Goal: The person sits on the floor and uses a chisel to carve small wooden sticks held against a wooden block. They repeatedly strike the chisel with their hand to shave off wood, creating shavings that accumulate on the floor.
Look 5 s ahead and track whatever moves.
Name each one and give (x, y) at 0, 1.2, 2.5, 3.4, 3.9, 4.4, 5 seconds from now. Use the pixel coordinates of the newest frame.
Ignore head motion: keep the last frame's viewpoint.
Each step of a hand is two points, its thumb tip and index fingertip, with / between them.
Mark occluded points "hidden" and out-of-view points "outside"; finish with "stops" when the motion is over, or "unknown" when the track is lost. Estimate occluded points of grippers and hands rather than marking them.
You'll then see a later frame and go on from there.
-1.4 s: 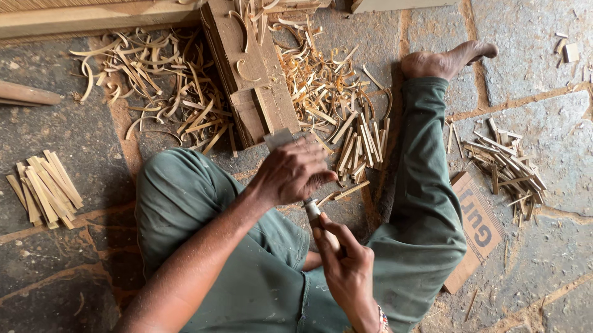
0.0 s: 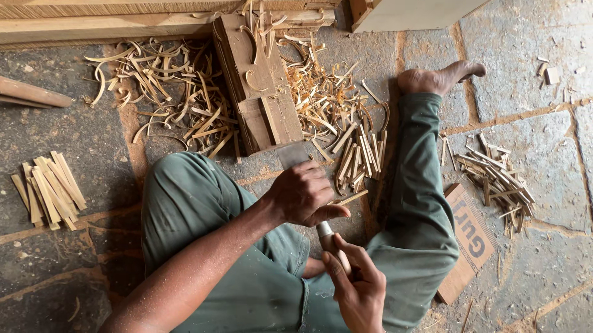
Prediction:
wide chisel with wooden handle: (318, 213) (297, 171) (315, 165) (307, 212) (304, 211) (291, 179) (326, 178)
left hand: (346, 219)/(312, 204) (323, 159)/(325, 137) (262, 122)/(261, 133) (338, 211)/(303, 204) (333, 227)/(320, 195) (309, 169)/(323, 142) (341, 196)/(334, 166)
right hand: (327, 257)/(335, 237) (307, 204)/(307, 191) (325, 198)/(328, 188) (322, 249)/(328, 238) (316, 252)/(317, 243) (301, 208)/(302, 206) (336, 214)/(341, 204)

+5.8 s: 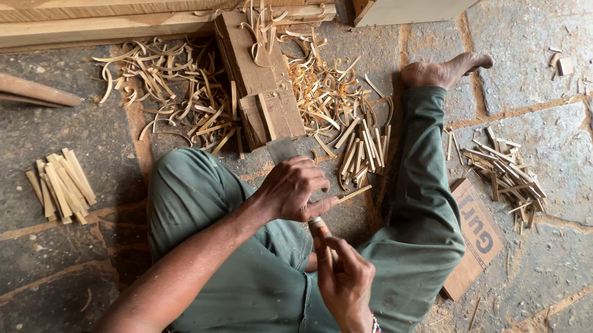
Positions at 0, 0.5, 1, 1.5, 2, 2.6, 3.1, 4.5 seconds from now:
wide chisel with wooden handle: (309, 205) (301, 186) (305, 156) (319, 161) (321, 160) (325, 164) (318, 205) (314, 202)
left hand: (334, 204)/(318, 192) (319, 179)/(326, 158) (275, 121)/(265, 94) (267, 121)/(262, 126) (266, 120)/(263, 133) (269, 119)/(263, 126) (350, 211)/(317, 202) (346, 203)/(314, 201)
right hand: (322, 245)/(322, 240) (311, 218)/(312, 218) (317, 186)/(317, 178) (330, 192)/(331, 184) (332, 193)/(333, 185) (336, 201)/(339, 193) (332, 241)/(338, 232) (328, 241)/(334, 233)

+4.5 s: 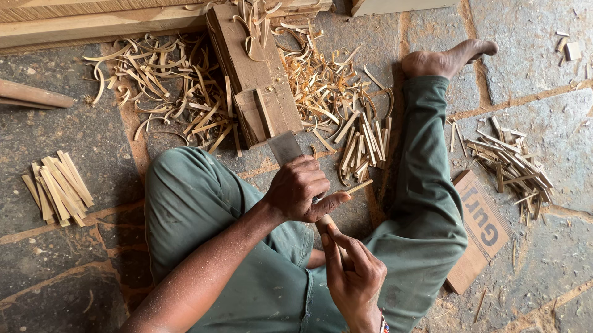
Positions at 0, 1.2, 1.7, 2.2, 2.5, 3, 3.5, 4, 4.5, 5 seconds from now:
wide chisel with wooden handle: (313, 199) (292, 156) (317, 196) (312, 194) (307, 183) (311, 154) (311, 196) (296, 155) (326, 149) (311, 157)
small wooden stick: (264, 112) (264, 112) (264, 112) (264, 112) (264, 112) (264, 112) (264, 112) (264, 112) (264, 112) (280, 103)
left hand: (346, 200)/(314, 198) (308, 140)/(312, 125) (348, 200)/(316, 197) (338, 191)/(316, 187) (330, 171)/(319, 167) (327, 156)/(329, 130) (339, 194)/(318, 183) (325, 144)/(328, 118) (276, 116)/(271, 117) (271, 115)/(263, 114)
right hand: (328, 239)/(334, 230) (299, 183)/(300, 183) (332, 236)/(337, 223) (324, 231)/(327, 225) (316, 211)/(316, 209) (325, 180)/(325, 171) (330, 236)/(333, 228) (308, 190)/(311, 193) (337, 185)/(336, 179) (319, 186)/(321, 186)

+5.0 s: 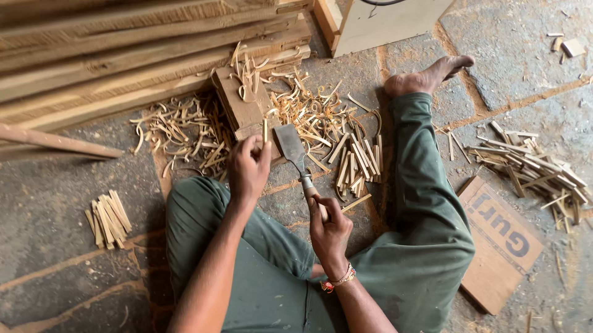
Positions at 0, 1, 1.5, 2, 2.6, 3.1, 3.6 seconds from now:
wide chisel with wooden handle: (303, 176) (302, 176) (302, 175) (308, 180) (302, 208) (293, 190) (285, 174)
small wooden stick: (265, 131) (259, 144) (254, 134) (256, 138) (256, 138) (256, 138) hidden
left hand: (266, 145)/(261, 145) (258, 140)/(256, 141) (259, 139)/(260, 147) (305, 161)/(302, 157) (320, 186)/(313, 192) (312, 169)/(319, 151) (292, 144)/(293, 123)
right hand: (313, 201)/(315, 201) (312, 202)/(313, 203) (310, 204)/(313, 205) (321, 211)/(326, 202) (318, 243)/(321, 232) (303, 222)/(304, 212) (295, 197)/(296, 194)

